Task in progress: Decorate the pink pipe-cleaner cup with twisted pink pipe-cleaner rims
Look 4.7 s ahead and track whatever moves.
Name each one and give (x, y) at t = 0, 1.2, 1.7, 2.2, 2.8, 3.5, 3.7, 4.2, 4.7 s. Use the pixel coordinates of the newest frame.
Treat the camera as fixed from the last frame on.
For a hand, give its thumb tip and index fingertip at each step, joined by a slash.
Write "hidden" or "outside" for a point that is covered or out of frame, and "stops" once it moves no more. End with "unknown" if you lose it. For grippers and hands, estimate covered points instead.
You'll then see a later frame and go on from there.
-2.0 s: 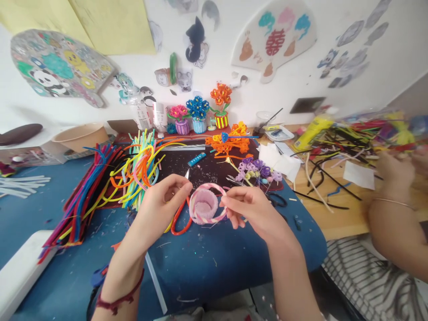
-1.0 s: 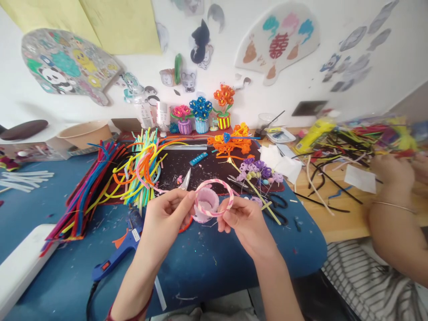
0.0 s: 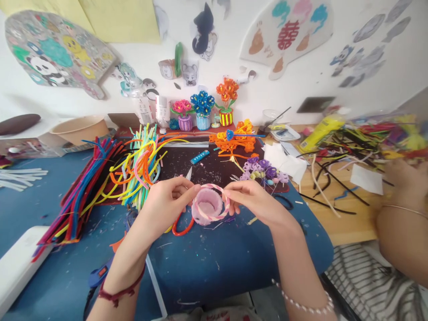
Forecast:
left hand: (203, 189)/(195, 200) (196, 200)/(193, 210) (194, 200)/(197, 192) (196, 203)/(198, 192) (206, 208)/(202, 185) (213, 217)/(214, 186) (213, 217)/(213, 185) (202, 209)/(200, 191) (201, 204)/(203, 190)
right hand: (222, 192)/(226, 205) (219, 191)/(213, 190) (221, 213)/(218, 194) (220, 211)/(217, 192) (213, 225)/(219, 187) (208, 221)/(212, 198) (208, 222)/(211, 197) (221, 213)/(221, 192) (217, 210)/(214, 188)

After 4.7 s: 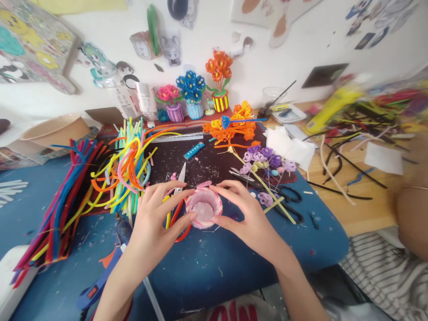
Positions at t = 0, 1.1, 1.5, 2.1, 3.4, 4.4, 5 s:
pink pipe-cleaner cup with googly eyes: (204, 210) (209, 207) (209, 206) (212, 210) (211, 208) (221, 227) (224, 233)
twisted pink pipe-cleaner ring: (204, 207) (209, 206) (209, 203) (212, 206) (210, 206) (222, 228) (226, 234)
left hand: (194, 211)/(196, 193) (195, 215)/(197, 198) (193, 214)/(192, 202) (197, 218)/(195, 205) (211, 218)/(199, 192) (215, 247)/(177, 213) (214, 256)/(169, 226)
right hand: (214, 216)/(209, 190) (213, 222)/(209, 194) (223, 215)/(220, 188) (220, 219)/(216, 191) (217, 228)/(213, 186) (207, 249)/(227, 200) (207, 256)/(243, 214)

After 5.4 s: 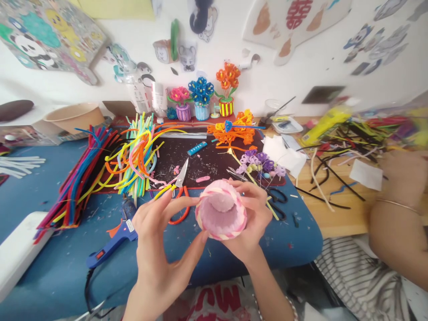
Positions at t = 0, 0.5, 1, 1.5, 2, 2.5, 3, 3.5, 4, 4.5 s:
pink pipe-cleaner cup with googly eyes: (221, 209) (222, 210) (220, 209) (214, 209) (215, 211) (206, 219) (206, 218) (206, 219) (216, 215) (221, 215)
twisted pink pipe-cleaner ring: (221, 212) (222, 215) (219, 213) (214, 209) (215, 211) (204, 198) (203, 196) (203, 199) (204, 205) (209, 204)
right hand: (204, 226)/(236, 205) (209, 225)/(236, 214) (205, 226)/(234, 204) (201, 233)/(229, 195) (203, 233)/(231, 197) (221, 222)/(212, 189) (229, 206)/(219, 189) (223, 215)/(222, 191) (209, 226)/(237, 197) (212, 225)/(240, 199)

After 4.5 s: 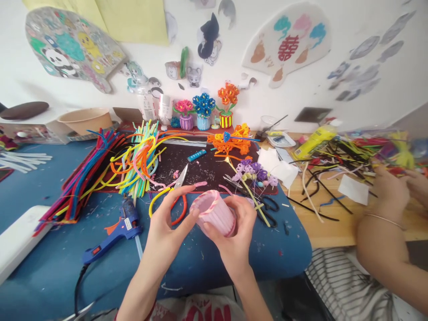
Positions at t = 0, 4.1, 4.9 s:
pink pipe-cleaner cup with googly eyes: (215, 214) (232, 228) (230, 215)
twisted pink pipe-cleaner ring: (205, 203) (232, 229) (229, 216)
left hand: (198, 209)/(193, 190) (210, 241)/(219, 205) (225, 236)/(209, 194)
right hand: (207, 223)/(234, 201) (242, 206)/(229, 192) (250, 210)/(252, 193)

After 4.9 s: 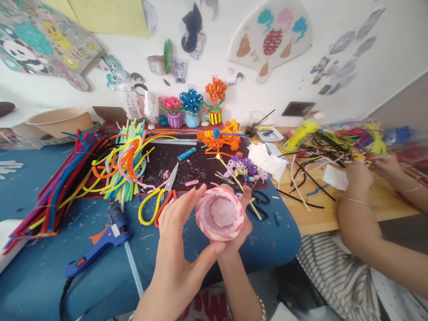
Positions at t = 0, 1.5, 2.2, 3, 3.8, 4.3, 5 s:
pink pipe-cleaner cup with googly eyes: (221, 214) (189, 210) (211, 213) (212, 213) (212, 209) (211, 215) (209, 217)
twisted pink pipe-cleaner ring: (219, 215) (192, 188) (208, 192) (209, 192) (212, 190) (209, 192) (207, 195)
left hand: (216, 236)/(197, 194) (193, 225)/(172, 205) (189, 231)/(202, 200) (191, 228)/(204, 200) (202, 229)/(200, 208) (189, 223)/(200, 198) (187, 220)/(194, 195)
right hand: (240, 207)/(242, 190) (206, 215)/(195, 194) (200, 220)/(220, 195) (199, 221)/(222, 195) (217, 211)/(211, 197) (220, 207)/(205, 201) (220, 209)/(204, 201)

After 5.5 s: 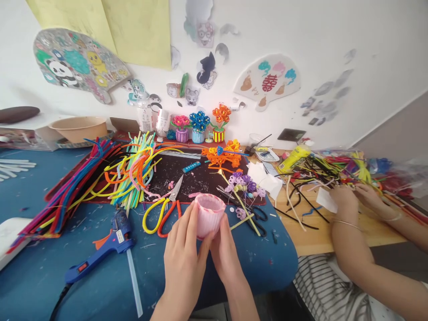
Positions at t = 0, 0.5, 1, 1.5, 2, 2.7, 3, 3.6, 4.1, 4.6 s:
pink pipe-cleaner cup with googly eyes: (209, 217) (213, 226) (212, 230) (214, 233) (213, 232) (214, 228) (216, 231) (218, 231) (222, 225) (222, 224)
twisted pink pipe-cleaner ring: (210, 203) (213, 205) (210, 208) (211, 209) (209, 210) (214, 207) (215, 208) (216, 210) stops
left hand: (206, 232)/(199, 207) (198, 231)/(207, 208) (191, 227)/(204, 211) (200, 220)/(205, 215) (199, 218)/(206, 217) (207, 215)/(215, 214) (207, 218)/(217, 217) (207, 216)/(212, 220) (208, 219)/(212, 223) (207, 219)/(211, 223)
right hand: (223, 214)/(208, 206) (223, 212)/(205, 207) (224, 211)/(204, 213) (224, 211)/(202, 220) (224, 210)/(202, 216) (221, 216)/(212, 211) (222, 217)/(216, 220) (219, 222)/(217, 224) (217, 225)/(224, 222) (215, 225)/(226, 220)

